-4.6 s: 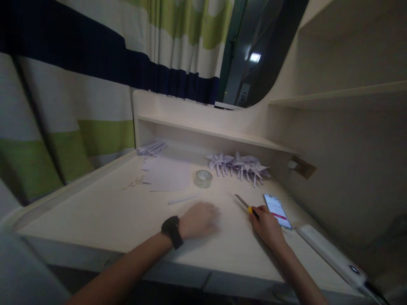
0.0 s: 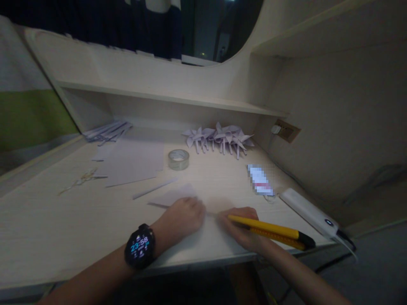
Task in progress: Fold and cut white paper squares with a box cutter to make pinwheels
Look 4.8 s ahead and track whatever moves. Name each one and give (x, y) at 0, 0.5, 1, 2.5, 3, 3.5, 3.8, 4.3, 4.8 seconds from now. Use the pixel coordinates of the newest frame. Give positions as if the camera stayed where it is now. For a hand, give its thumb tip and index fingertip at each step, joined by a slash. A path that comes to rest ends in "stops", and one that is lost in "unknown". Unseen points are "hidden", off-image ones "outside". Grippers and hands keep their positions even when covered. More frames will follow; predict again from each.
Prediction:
yellow box cutter: (266, 228) (265, 228) (266, 228) (266, 233) (264, 228) (259, 219) (259, 223) (265, 207) (242, 200)
white paper square: (177, 197) (181, 214) (183, 215) (185, 212) (185, 210) (179, 202) (180, 199) (189, 210) (190, 209)
left hand: (198, 215)/(202, 211) (198, 217)/(205, 205) (204, 214)/(206, 211) (202, 186)/(201, 187) (179, 221)/(181, 204) (189, 219)/(191, 220) (188, 218)/(190, 219) (187, 216)/(190, 219) (180, 209)/(186, 212)
right hand: (223, 217)/(220, 222) (222, 217)/(222, 224) (223, 217)/(222, 224) (223, 220)/(222, 228) (221, 220)/(218, 225) (219, 216)/(218, 220) (219, 220)/(218, 224) (224, 207)/(224, 205) (212, 214)/(211, 211)

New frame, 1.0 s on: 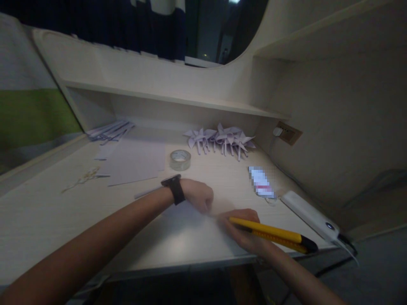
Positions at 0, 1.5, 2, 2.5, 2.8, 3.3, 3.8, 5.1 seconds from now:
yellow box cutter: (267, 230) (267, 236) (266, 230) (261, 221) (261, 225) (266, 209) (244, 202) (253, 199)
white paper square: (184, 216) (186, 213) (187, 210) (180, 202) (181, 199) (190, 211) (191, 210) (203, 201)
left hand: (206, 215)/(207, 212) (203, 187)/(202, 188) (180, 221)/(182, 205) (190, 219)/(192, 221) (189, 219)/(191, 220) (189, 217)/(191, 219) (181, 210)/(187, 213) (206, 212)/(207, 202)
right hand: (224, 218)/(223, 225) (224, 221)/(223, 230) (223, 222)/(219, 226) (220, 218)/(219, 222) (220, 222)/(219, 225) (226, 209)/(225, 206) (213, 215)/(213, 213) (222, 209)/(220, 208)

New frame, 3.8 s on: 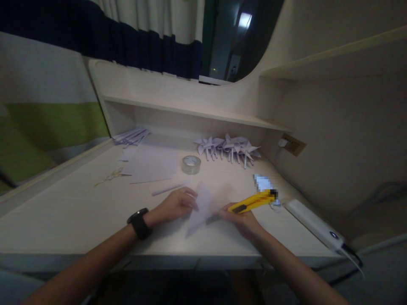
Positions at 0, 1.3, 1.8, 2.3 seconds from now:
yellow box cutter: (249, 203) (258, 202) (269, 221) (270, 226)
white paper square: (202, 208) (212, 202) stops
left hand: (192, 208)/(198, 212) (215, 212)/(215, 204) stops
right hand: (222, 214)/(221, 212) (229, 209)/(227, 209) (237, 214)/(232, 217) (233, 219)/(230, 220)

